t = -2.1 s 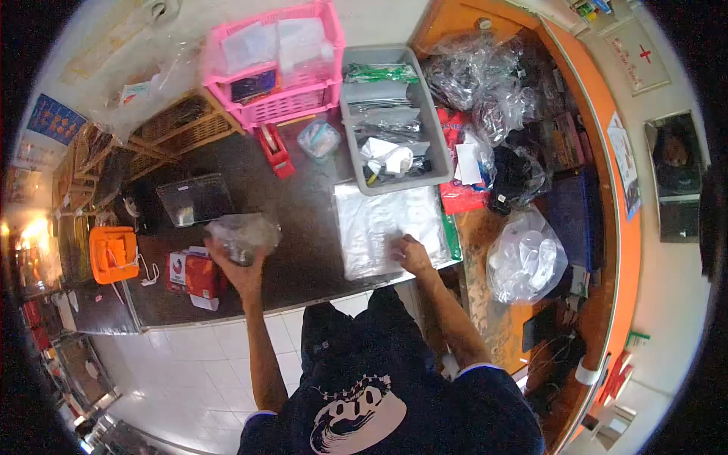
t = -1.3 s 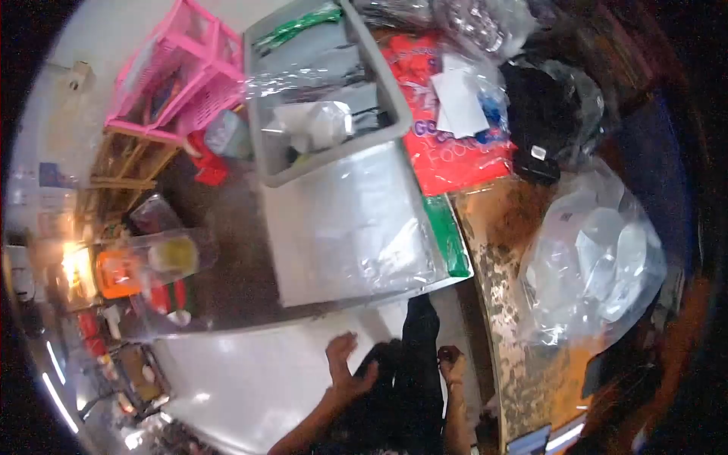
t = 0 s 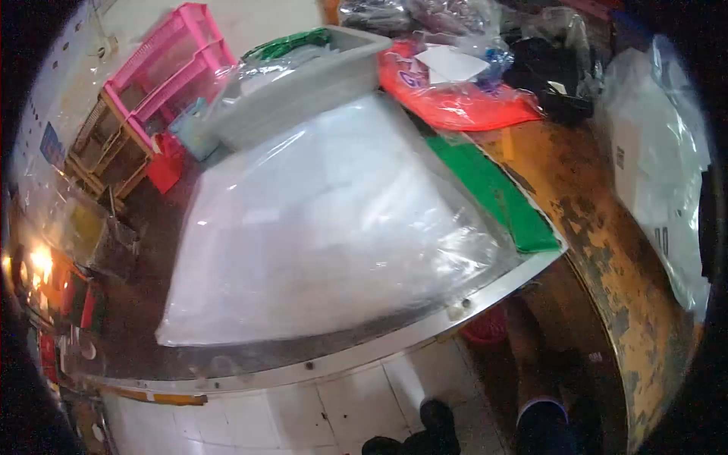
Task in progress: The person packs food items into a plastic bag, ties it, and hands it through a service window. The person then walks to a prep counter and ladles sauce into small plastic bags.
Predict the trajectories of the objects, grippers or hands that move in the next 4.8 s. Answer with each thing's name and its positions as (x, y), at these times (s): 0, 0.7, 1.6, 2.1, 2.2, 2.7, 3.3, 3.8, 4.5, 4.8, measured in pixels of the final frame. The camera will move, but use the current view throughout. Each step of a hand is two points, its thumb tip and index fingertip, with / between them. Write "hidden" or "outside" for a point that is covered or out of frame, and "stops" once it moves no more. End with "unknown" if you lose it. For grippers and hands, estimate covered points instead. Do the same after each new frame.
pack of white plastic bags: hidden hidden hidden hidden hidden hidden (226, 114) (245, 109) (232, 130) (247, 134)
right hand: (501, 299)/(510, 282) (511, 343)/(524, 325) (515, 400)/(534, 380) unknown

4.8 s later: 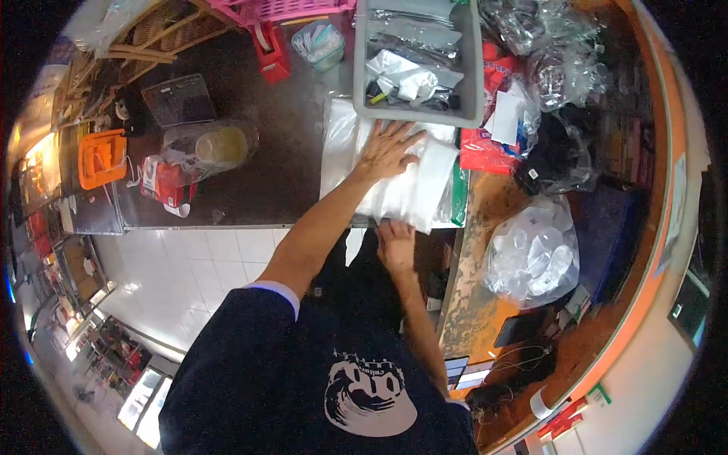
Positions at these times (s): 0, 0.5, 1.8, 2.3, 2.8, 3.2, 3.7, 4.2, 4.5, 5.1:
pack of white plastic bags: (409, 180) (401, 165) stops
clear plastic carrier bag: hidden (386, 199) (511, 166) (445, 178) (400, 194) (418, 193) (407, 197) (421, 209) (393, 226) (390, 223)
left hand: (416, 161)/(424, 134) (386, 202)/(390, 189) (252, 183)/(310, 168) (386, 205)/(399, 187) (409, 209)/(402, 213) (392, 221)/(395, 220) (337, 204)/(328, 215) (367, 200)/(359, 199) (346, 243)/(331, 236) (344, 243)/(335, 231)
right hand: (380, 233)/(383, 226) (399, 200)/(398, 193) (587, 196)/(572, 188) (525, 176)/(514, 170) (434, 208)/(437, 196) (445, 190)/(440, 189) (484, 193)/(489, 176) (451, 201)/(444, 156) (420, 78)/(423, 70) (421, 61)/(423, 50)

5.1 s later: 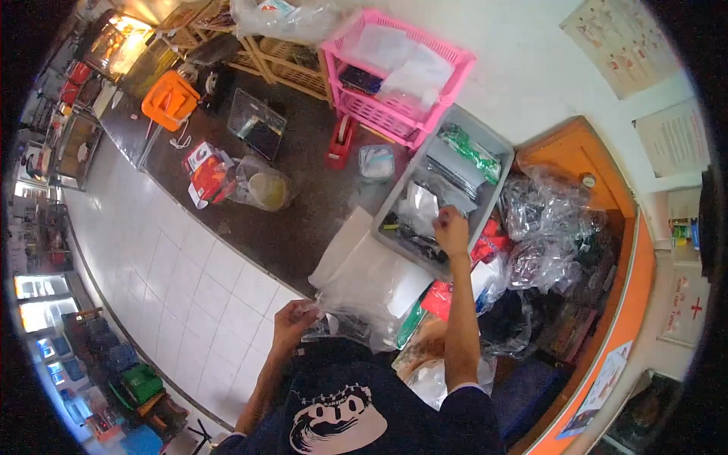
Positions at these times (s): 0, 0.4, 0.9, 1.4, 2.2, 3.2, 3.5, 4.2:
clear plastic carrier bag: (353, 318) (346, 318) (342, 321) (335, 319) (351, 345) (362, 303) stops
thin black straw: hidden hidden hidden hidden hidden hidden (459, 171) (473, 151)
left hand: (316, 314)/(313, 303) (309, 310)/(304, 297) (308, 318)/(302, 304) (302, 317)/(292, 303) (345, 289)/(335, 272) (325, 297)/(322, 287) (325, 292)/(319, 285) (325, 306)/(312, 285)
right hand: (434, 221)/(440, 214) (463, 239)/(472, 216) (443, 222)/(450, 214) (454, 224)/(454, 221) (368, 324)/(362, 314) (456, 171)/(457, 167) (457, 176)/(456, 171) (471, 164)/(474, 160)

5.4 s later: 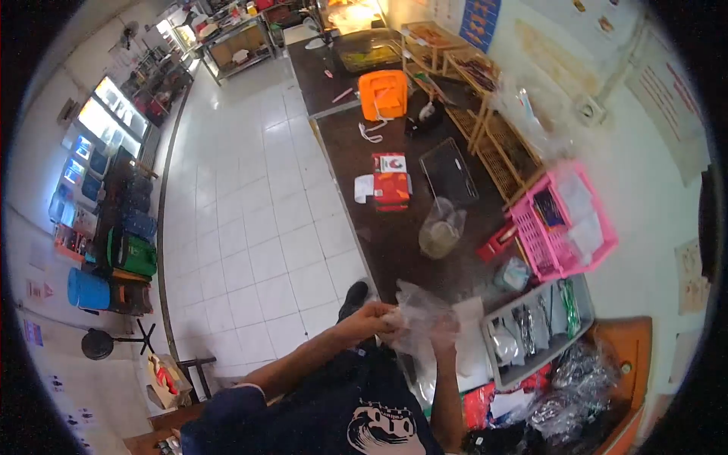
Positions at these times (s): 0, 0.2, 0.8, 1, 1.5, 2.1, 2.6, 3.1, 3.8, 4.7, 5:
clear plastic carrier bag: (419, 321) (398, 299) (358, 214) (361, 211) (373, 212) (377, 222) (377, 235) (378, 242) (366, 208) (364, 203) (370, 215)
red food box: (390, 180) (390, 180) (393, 173) (396, 167) (359, 242) (322, 244) (369, 252) (382, 243) (371, 207) (370, 197) hidden
red food box: (391, 206) (391, 206) (391, 206) (391, 206) (391, 206) (391, 206) (391, 206) (391, 206) (391, 206) (401, 180) (361, 189)
white paper receipt: (364, 189) (364, 189) (364, 189) (364, 189) (364, 189) (364, 189) (364, 189) (364, 189) (364, 189) (368, 157) (367, 162)
left hand: (399, 323)/(403, 322) (383, 284)/(383, 282) (355, 201)/(357, 199) (350, 196)/(353, 197) (353, 198)/(358, 203) (346, 215)/(349, 216) (340, 232)/(344, 228) (354, 207)/(356, 213) (355, 199)/(353, 205) (353, 147)/(346, 139) (353, 196)/(354, 191)
right hand: (434, 325)/(437, 316) (412, 306)/(413, 301) (369, 159)/(401, 142) (368, 158)/(400, 137) (344, 239)/(355, 205) (324, 237)/(321, 215) (356, 242)/(378, 228) (364, 252)/(377, 246) (378, 199)/(393, 182) (380, 169)/(408, 140) (345, 166)/(374, 123)

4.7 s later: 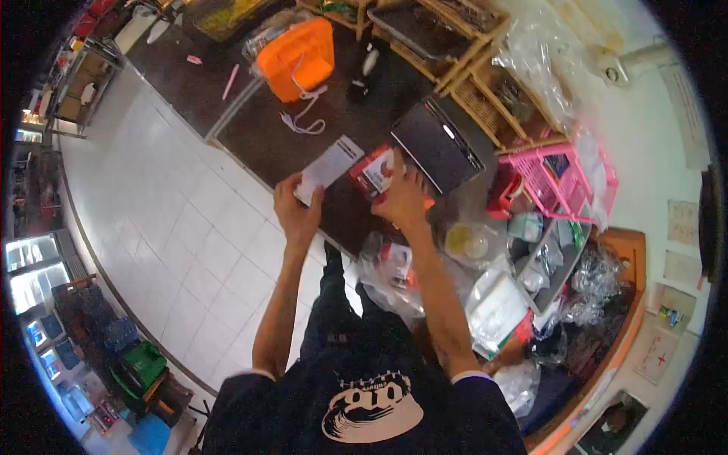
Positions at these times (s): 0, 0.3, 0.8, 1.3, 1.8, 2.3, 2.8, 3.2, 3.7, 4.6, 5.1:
clear plastic carrier bag: (396, 276) (406, 280) (420, 286) (424, 293) (444, 300) (426, 282) (436, 286) (420, 278) (410, 280) (416, 424) (432, 446)
red food box: (397, 264) hidden hidden hidden hidden hidden hidden hidden hidden (399, 383) (463, 406)
red food box: (383, 176) (383, 264) (418, 276) (418, 276) (419, 283) (410, 271) (418, 273) (410, 261) (406, 268) (408, 401) (370, 422)
left hand: (325, 197)/(303, 183) (384, 284)/(372, 266) (389, 301)/(383, 297) (402, 294)/(403, 291) (406, 309)/(403, 301) (384, 294)/(379, 245) (411, 290)/(410, 273) (409, 287)/(414, 274) (425, 293)/(422, 276) outside outside
right hand: (377, 206)/(402, 151) (400, 312)/(426, 240) (434, 306)/(431, 270) (422, 313)/(418, 305) (494, 310)/(509, 299) (466, 319)/(485, 293) (471, 322)/(491, 294) (426, 288)/(429, 274) (430, 344)/(429, 324) (442, 369)/(383, 313) (459, 373)/(417, 311)

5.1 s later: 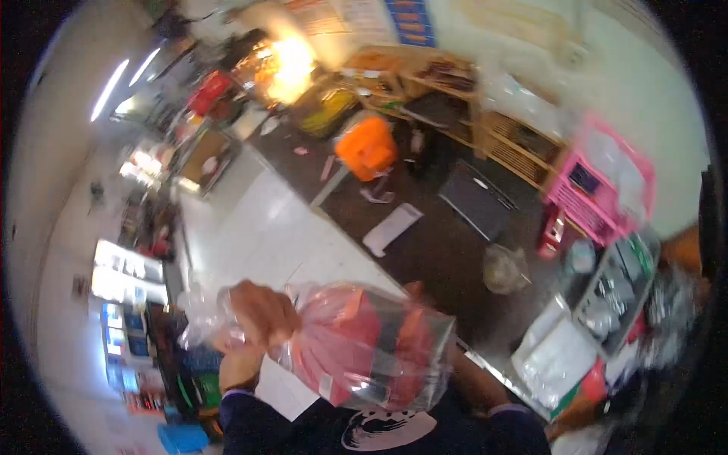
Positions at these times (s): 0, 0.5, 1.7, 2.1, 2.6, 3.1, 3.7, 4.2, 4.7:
clear plastic carrier bag: (347, 341) (416, 281) (441, 288) (437, 284) (438, 284) (438, 285) (437, 282) (436, 285) (435, 287)
red food box: (412, 355) (437, 296) hidden hidden hidden (448, 274) stops
red food box: (336, 347) (413, 280) (443, 291) (442, 290) (440, 282) (443, 285) (443, 281) (442, 284) (441, 287)
thin white zip tie: hidden hidden (592, 254) (459, 308) (435, 311) (415, 312) (441, 292) (439, 291) (432, 294)
left hand: (237, 337)/(248, 327) (387, 246)/(387, 256) (449, 286)/(449, 287) (447, 278)/(449, 279) (446, 300)/(450, 293) (428, 293)/(432, 292) (425, 291)/(429, 295) stops
right hand: (416, 324)/(401, 281) (429, 329)/(446, 292) (591, 255)/(593, 254) (479, 315)/(477, 311) (433, 297)/(437, 294) (434, 297)/(436, 297) (444, 296)/(453, 301) (439, 301)/(445, 297) (431, 304)/(437, 299)

